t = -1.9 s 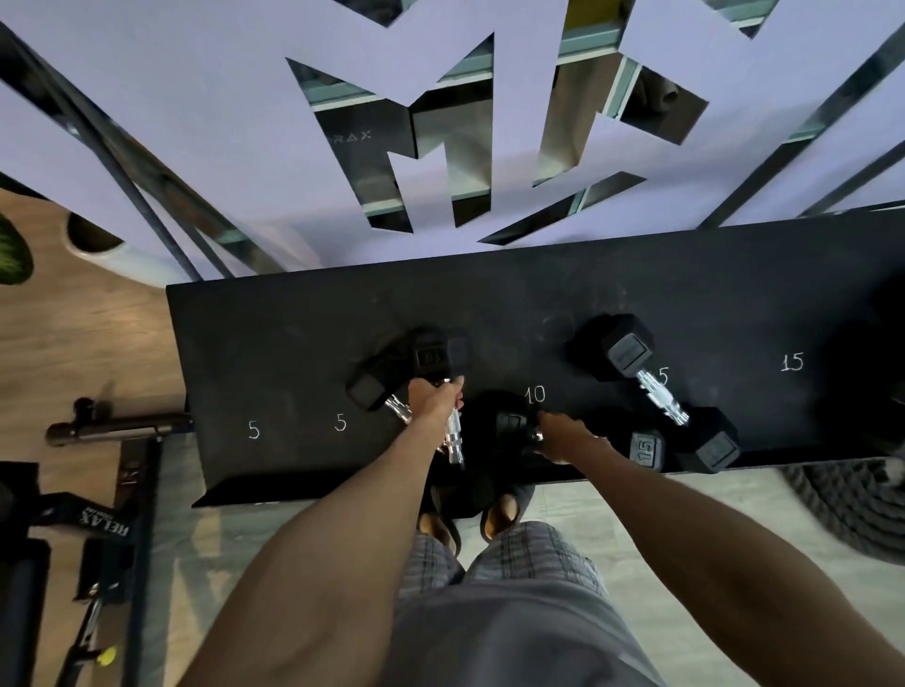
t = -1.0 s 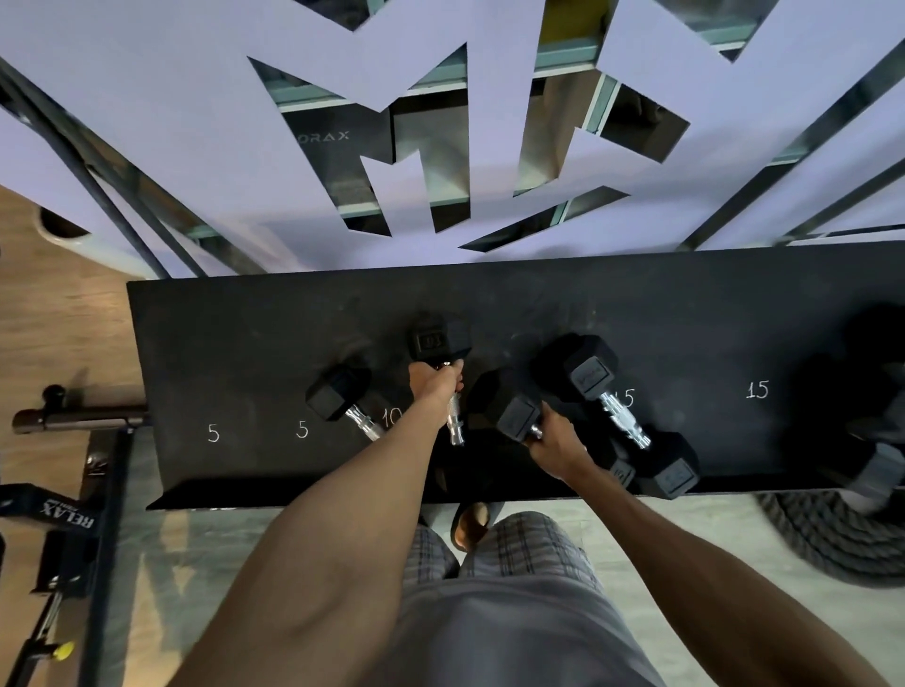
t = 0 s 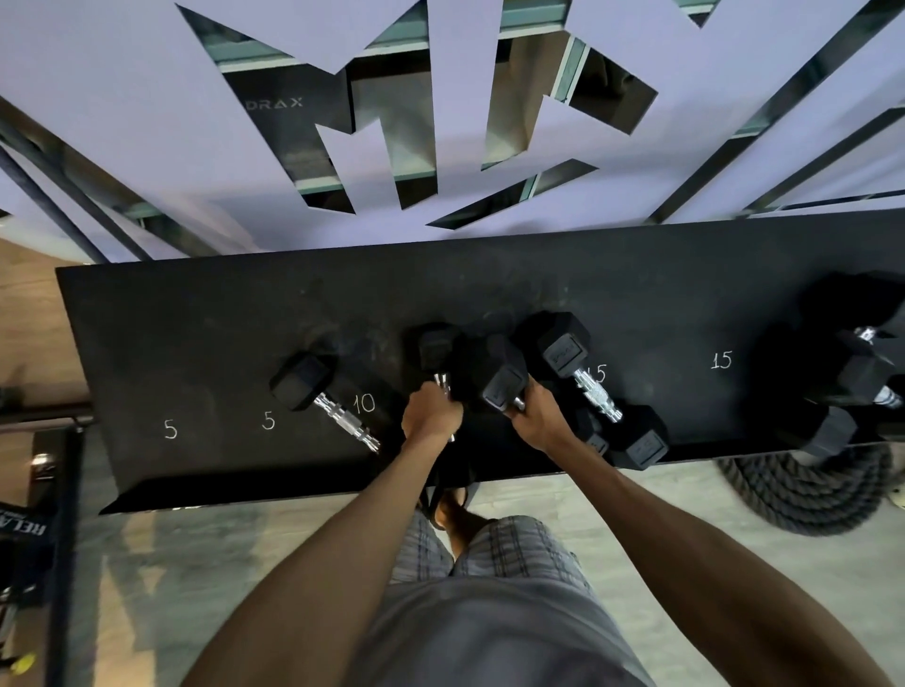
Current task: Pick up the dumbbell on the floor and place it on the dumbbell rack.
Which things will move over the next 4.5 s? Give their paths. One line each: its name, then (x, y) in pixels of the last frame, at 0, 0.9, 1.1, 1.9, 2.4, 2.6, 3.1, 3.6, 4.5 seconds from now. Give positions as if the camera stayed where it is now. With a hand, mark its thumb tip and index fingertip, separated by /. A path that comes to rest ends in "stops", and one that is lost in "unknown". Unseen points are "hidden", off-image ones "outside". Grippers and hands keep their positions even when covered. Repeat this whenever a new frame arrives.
medium black hex dumbbell (15): (536, 414) (541, 417) (557, 416) (700, 363) (728, 351) (723, 357) (714, 365) (727, 373) (727, 373)
left hand: (450, 404)/(441, 403) (505, 338)/(494, 358) (547, 320)/(535, 340) (727, 267)/(708, 290) (746, 255)/(704, 281) (741, 264)/(698, 289) (722, 266)/(691, 293) (628, 350)/(639, 363) (600, 356)/(600, 361)
right hand: (505, 410)/(512, 383) (524, 426)/(539, 408) (539, 429)/(553, 415) (705, 376)/(709, 377) (730, 359)/(733, 359) (727, 365)/(728, 364) (717, 369)/(722, 368) (697, 380)/(694, 384) (598, 404)/(604, 398)

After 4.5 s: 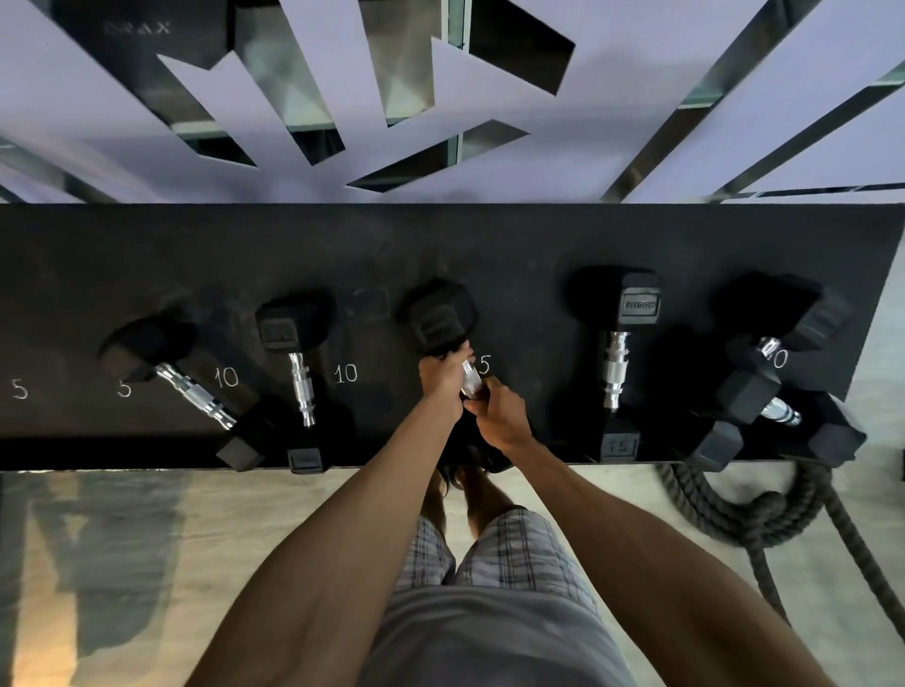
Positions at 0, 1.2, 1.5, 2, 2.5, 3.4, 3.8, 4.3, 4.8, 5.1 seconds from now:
small black hex dumbbell (10): (195, 395) (195, 395) (195, 395) (195, 395) (195, 395) (195, 395) (195, 395) (196, 396) (189, 382) (200, 371)
small black hex dumbbell (10): (301, 388) (301, 388) (301, 388) (304, 388) (319, 380) (340, 388) stops
left hand: (473, 347)/(471, 353) (472, 368)/(461, 366) (374, 389)/(378, 397) (303, 369)/(300, 371) (316, 354)/(323, 360) (304, 377)/(310, 378) (195, 412)/(204, 424) (185, 382)/(184, 382) (182, 355)/(180, 364) (196, 342)/(203, 351)
right hand: (468, 399)/(480, 392) (473, 406)/(488, 401) (440, 403)/(442, 404) (298, 413)/(315, 405) (307, 403)/(311, 400) (337, 408)/(347, 400) (259, 430)/(266, 424) (206, 425)/(225, 401) (194, 411)/(207, 399) (192, 398)/(206, 390)

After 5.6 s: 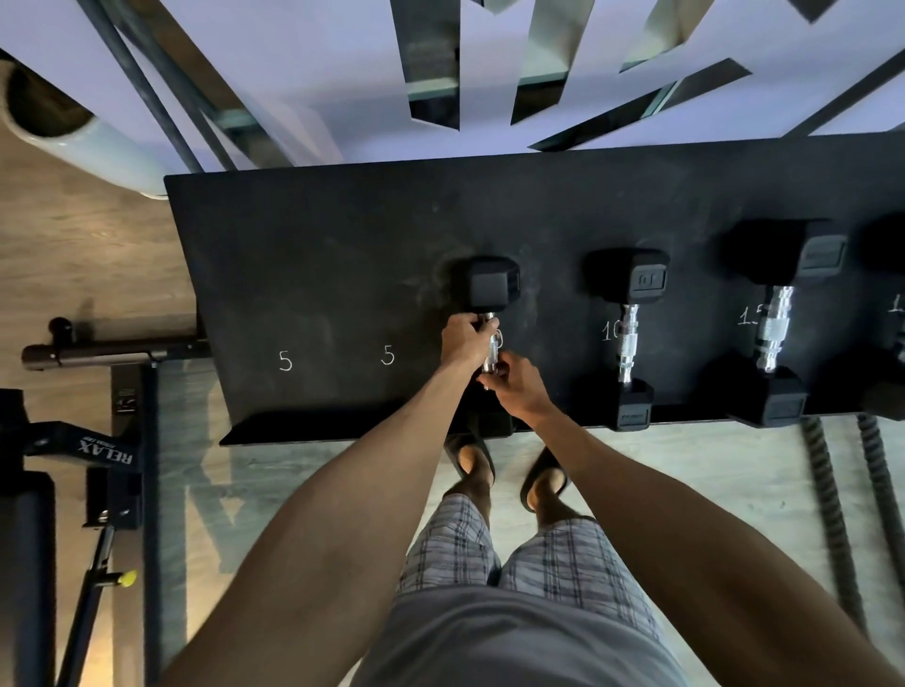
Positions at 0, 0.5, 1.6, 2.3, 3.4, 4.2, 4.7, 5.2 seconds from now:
left hand: (493, 322)/(489, 327) (565, 390)/(552, 398) outside outside outside outside outside outside
right hand: (482, 377)/(488, 366) (604, 407)/(603, 397) outside outside outside outside outside outside

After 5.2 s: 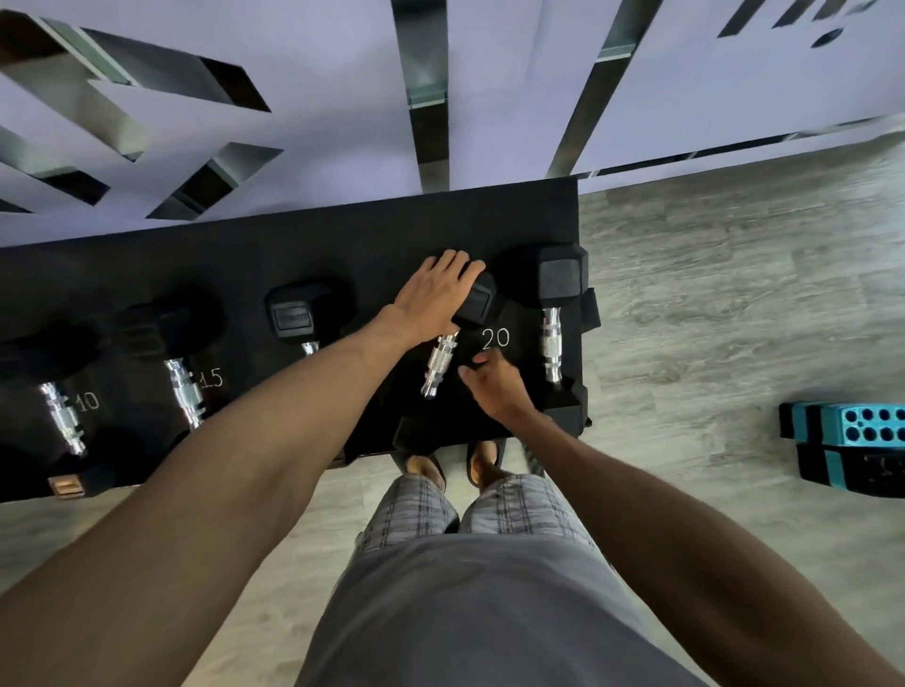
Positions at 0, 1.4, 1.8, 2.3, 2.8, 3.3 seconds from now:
left hand: (450, 333)/(472, 267) (425, 329)/(411, 258) (501, 309)/(495, 311) (560, 318)/(554, 319) (556, 308)/(551, 306) (551, 303)/(550, 306)
right hand: (457, 368)/(472, 368) (414, 365)/(425, 369) (494, 352)/(498, 367) (538, 352)/(551, 347) (536, 340)/(546, 337) (532, 338)/(542, 335)

